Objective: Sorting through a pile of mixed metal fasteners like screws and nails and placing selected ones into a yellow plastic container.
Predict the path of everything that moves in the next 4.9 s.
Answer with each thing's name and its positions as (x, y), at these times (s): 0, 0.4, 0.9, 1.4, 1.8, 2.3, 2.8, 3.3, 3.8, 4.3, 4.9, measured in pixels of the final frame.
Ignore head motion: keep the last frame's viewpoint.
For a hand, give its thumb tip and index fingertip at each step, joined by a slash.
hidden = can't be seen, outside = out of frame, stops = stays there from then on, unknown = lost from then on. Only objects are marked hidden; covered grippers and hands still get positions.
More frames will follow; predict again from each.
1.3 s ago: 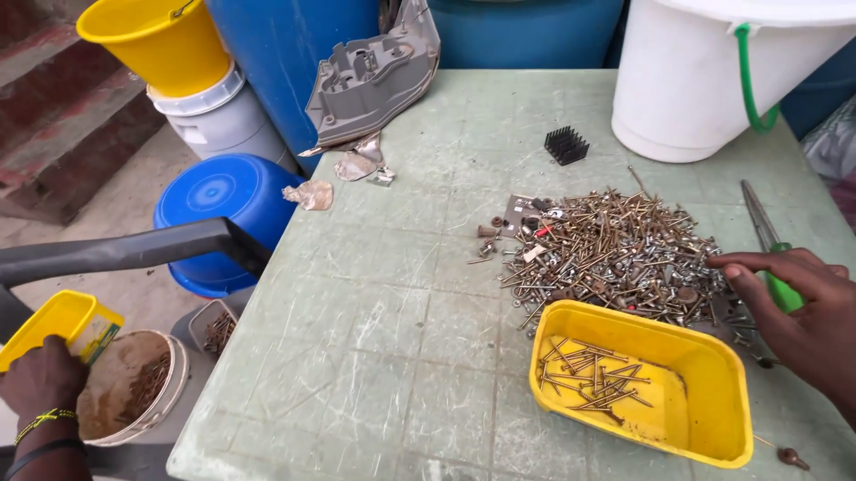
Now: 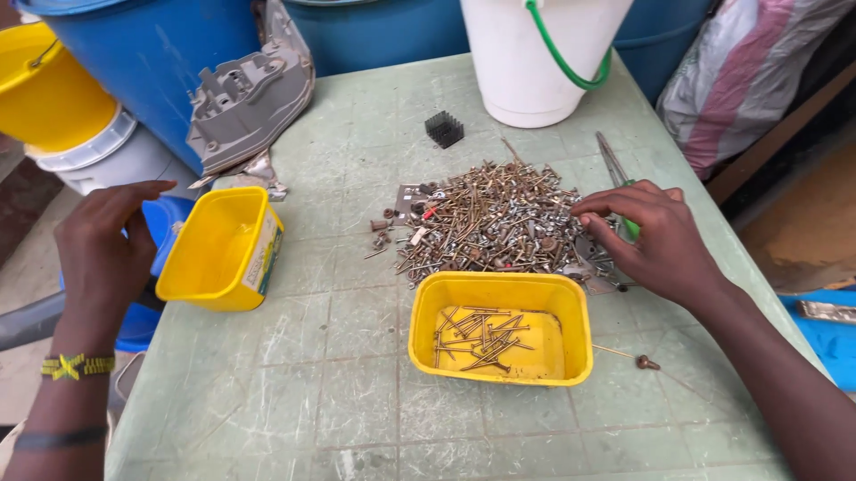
left hand: (137, 205)/(170, 189) (460, 194)/(473, 185) (487, 171)/(487, 163) (542, 224)/(531, 226) (485, 204)/(486, 196) (475, 183)/(477, 182) (529, 224)/(532, 209) (477, 214)/(467, 211) (471, 230)/(470, 223) (482, 230)/(477, 217) (506, 254)/(517, 240)
right hand: (582, 220)/(573, 217) (567, 230)/(553, 210) (565, 219)/(556, 207) (546, 252)/(539, 242) (552, 245)/(540, 238) (556, 232)/(545, 229) (542, 244)/(548, 221) (523, 280)/(518, 266) (606, 380)/(645, 391) (550, 281)/(558, 297) (544, 228)/(542, 237)

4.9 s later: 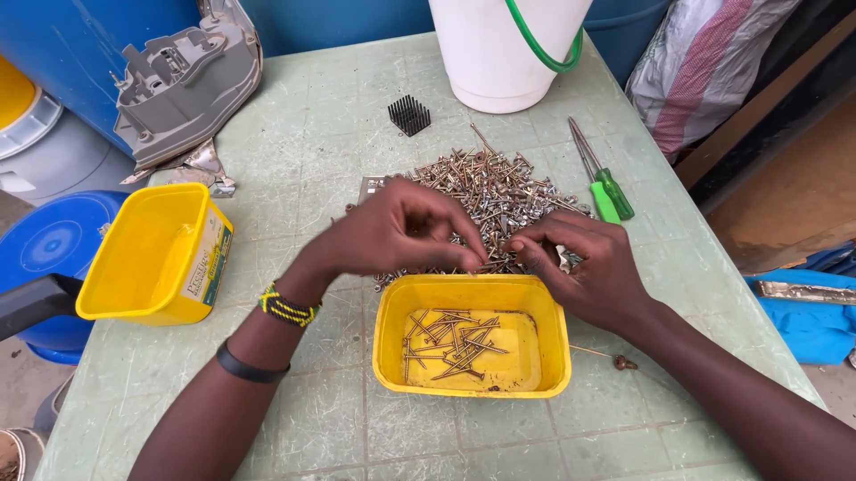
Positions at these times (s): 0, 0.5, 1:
left hand: (473, 270)/(485, 253) (438, 201)/(439, 181) (436, 188)/(439, 180)
right hand: (515, 237)/(512, 245) (518, 230)/(510, 202) (503, 220)/(498, 207)

